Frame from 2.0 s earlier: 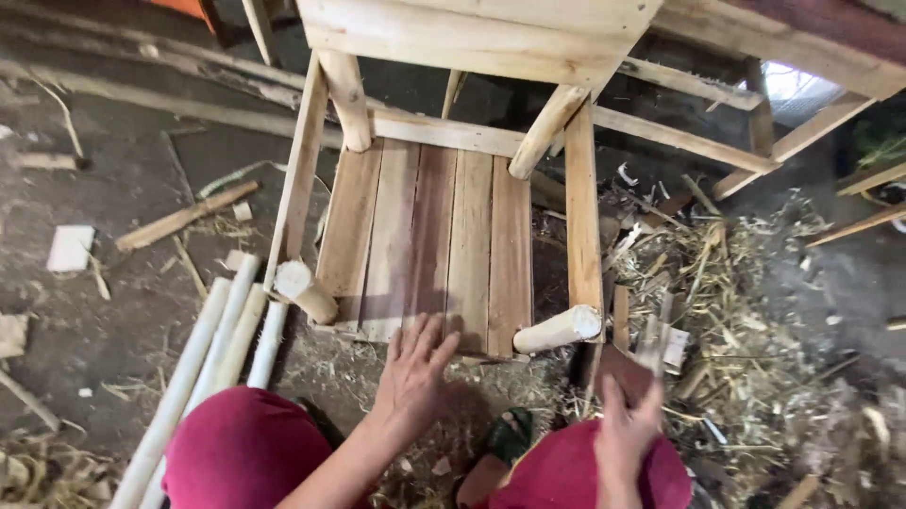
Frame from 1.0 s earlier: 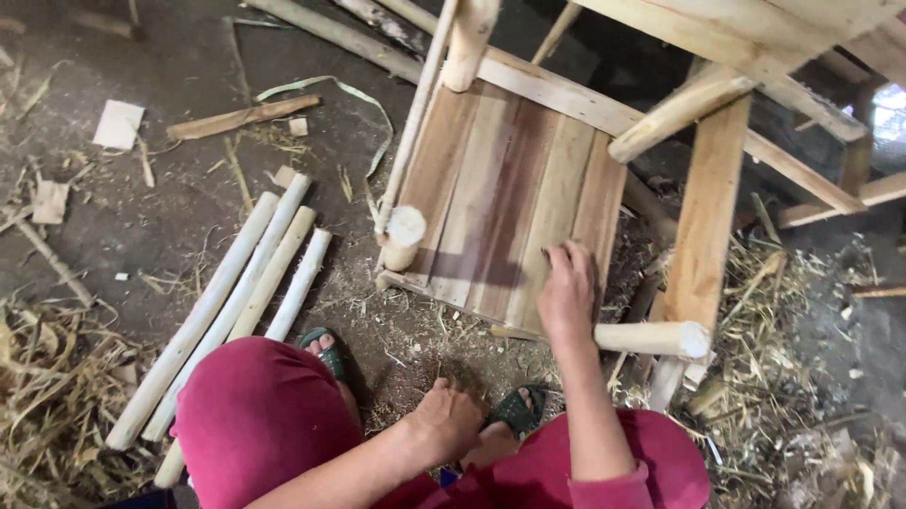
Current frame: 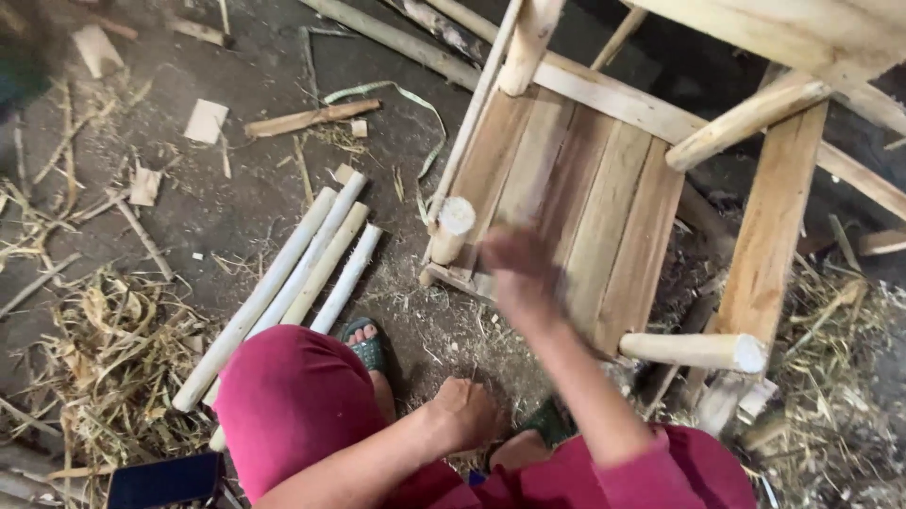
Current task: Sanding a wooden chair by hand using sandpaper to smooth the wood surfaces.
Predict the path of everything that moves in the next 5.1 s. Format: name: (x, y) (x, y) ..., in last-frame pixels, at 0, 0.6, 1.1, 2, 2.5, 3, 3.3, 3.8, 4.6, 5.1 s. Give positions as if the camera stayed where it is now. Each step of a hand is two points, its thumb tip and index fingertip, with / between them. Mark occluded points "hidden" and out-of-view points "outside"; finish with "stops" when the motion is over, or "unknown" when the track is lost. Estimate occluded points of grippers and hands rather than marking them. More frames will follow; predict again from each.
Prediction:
brown sandpaper piece: (510, 247) (511, 312) (554, 321) (579, 324) (552, 291) (596, 307) (609, 253) (640, 175) (530, 402) (598, 383)
left hand: (482, 419)/(466, 422) (467, 288)/(464, 320) (480, 337)/(472, 346) (530, 351)/(524, 294) (541, 315)/(581, 296) (585, 313)/(612, 295) (623, 286)/(628, 253) (648, 217)/(666, 187) (533, 422)/(565, 412) (547, 380)/(582, 373)
right hand: (493, 266)/(478, 235) (522, 333)/(488, 322) (571, 328)/(554, 300) (600, 324)/(595, 297) (795, 359)/(789, 329) (838, 385)/(770, 304) (840, 393)/(765, 317) (795, 363)/(749, 315) (773, 348)/(730, 316) (750, 332)/(726, 296)

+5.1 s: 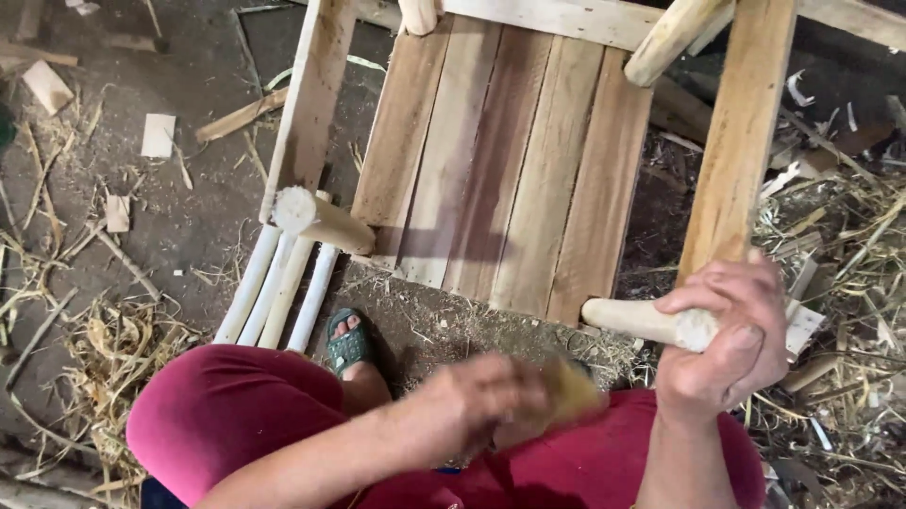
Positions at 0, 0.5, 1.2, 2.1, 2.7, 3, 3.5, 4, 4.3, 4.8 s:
brown sandpaper piece: (563, 393) (552, 387) (579, 268) (456, 90) (503, 33) (462, 44) (449, 190) (305, 313) (347, 261) (143, 264)
left hand: (504, 393)/(541, 384) (539, 407)/(568, 384) (558, 284)/(570, 265) (489, 118)/(498, 95) (516, 50)/(525, 34) (468, 78)/(478, 49) (450, 204)/(443, 195) (324, 312)/(316, 310) (351, 267)/(365, 262) (179, 291)/(174, 268)
right hand: (748, 325)/(716, 273) (746, 326)/(708, 278) (761, 344)/(710, 290) (747, 339)/(707, 303) (726, 361)/(708, 324) (727, 358)/(705, 324) (739, 359)/(712, 319) (738, 341)/(709, 304) (748, 344)/(725, 308) (741, 357)/(711, 322)

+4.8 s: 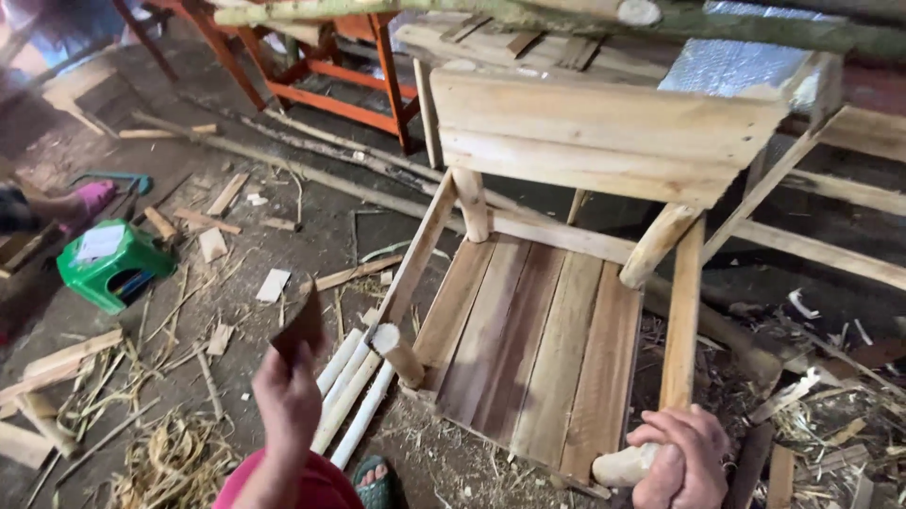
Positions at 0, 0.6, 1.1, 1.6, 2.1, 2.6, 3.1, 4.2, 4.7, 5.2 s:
brown sandpaper piece: (300, 328) (592, 86) (631, 93) (423, 72) (444, 92) (692, 156) (628, 69) (556, 396) (478, 265) (469, 313)
left hand: (311, 349)/(312, 335) (579, 112)/(616, 79) (612, 120)/(673, 83) (438, 95)/(430, 48) (477, 105)/(475, 103) (703, 184)/(707, 175) (620, 119)/(624, 114) unknown
right hand: (668, 444)/(648, 419) (664, 431)/(642, 411) (659, 430)/(634, 407) (669, 431)/(638, 408) (669, 424)/(635, 410) (660, 417)/(633, 402) (668, 423)/(634, 406) (555, 415)/(545, 397) (487, 273)/(478, 259) (498, 451)/(488, 442)

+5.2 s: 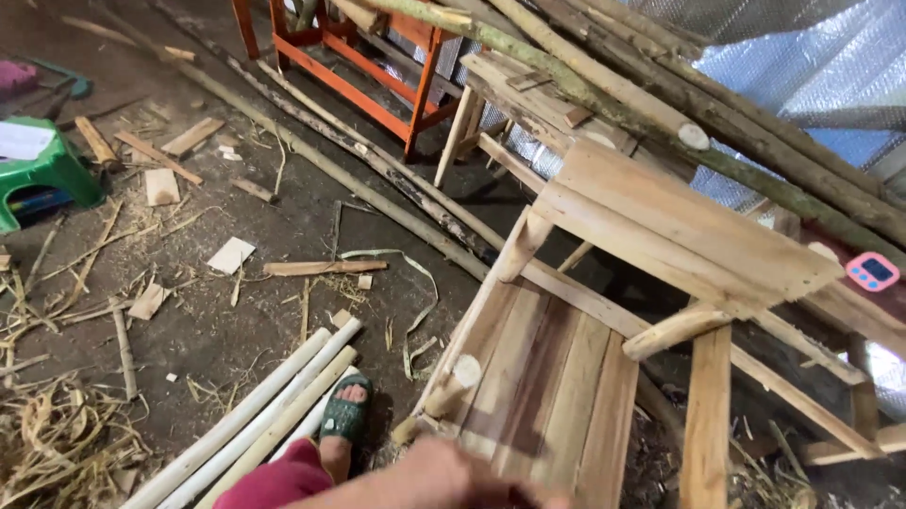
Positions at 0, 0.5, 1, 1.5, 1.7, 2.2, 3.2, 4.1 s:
brown sandpaper piece: (519, 347) (553, 447) (491, 281) (485, 324) (482, 346) (473, 418) hidden (459, 326)
left hand: (511, 478)/(533, 485) (569, 478)/(590, 452) (491, 291)/(497, 261) (520, 199)/(533, 200) (522, 217)/(532, 211) (457, 422)/(486, 394) (482, 302)/(466, 309) (449, 313)/(471, 304)
right hand: (518, 483)/(504, 471) (552, 468)/(541, 439) (683, 468)/(672, 447) (650, 454)/(645, 437) (655, 462)/(644, 435) (664, 457)/(655, 429) (674, 456)/(661, 427) (661, 457)/(651, 430)

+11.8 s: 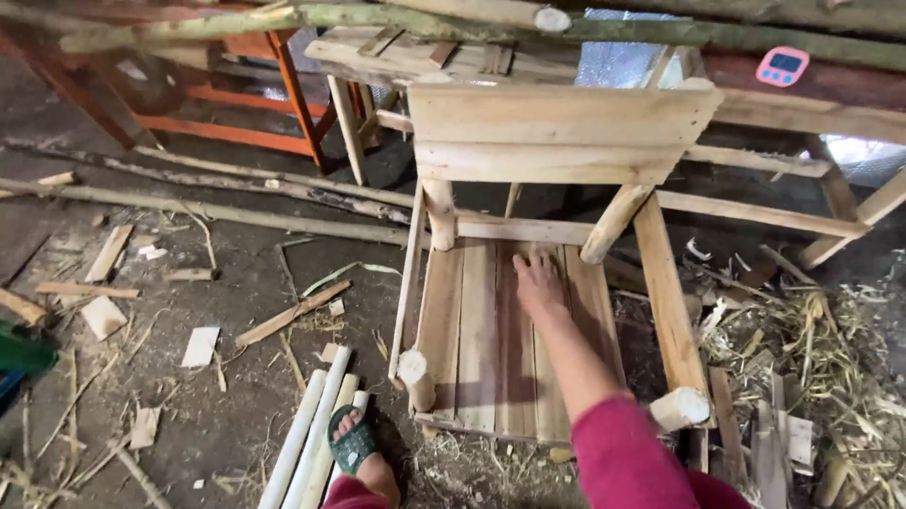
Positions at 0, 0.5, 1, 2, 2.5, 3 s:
brown sandpaper piece: hidden (522, 462) (522, 315) (544, 311) (551, 402) (576, 271)
right hand: (521, 277)/(517, 259) (571, 502)/(527, 469) (719, 337)/(731, 292) (658, 349)/(636, 325) (650, 352)/(645, 324) (670, 358)/(656, 328)

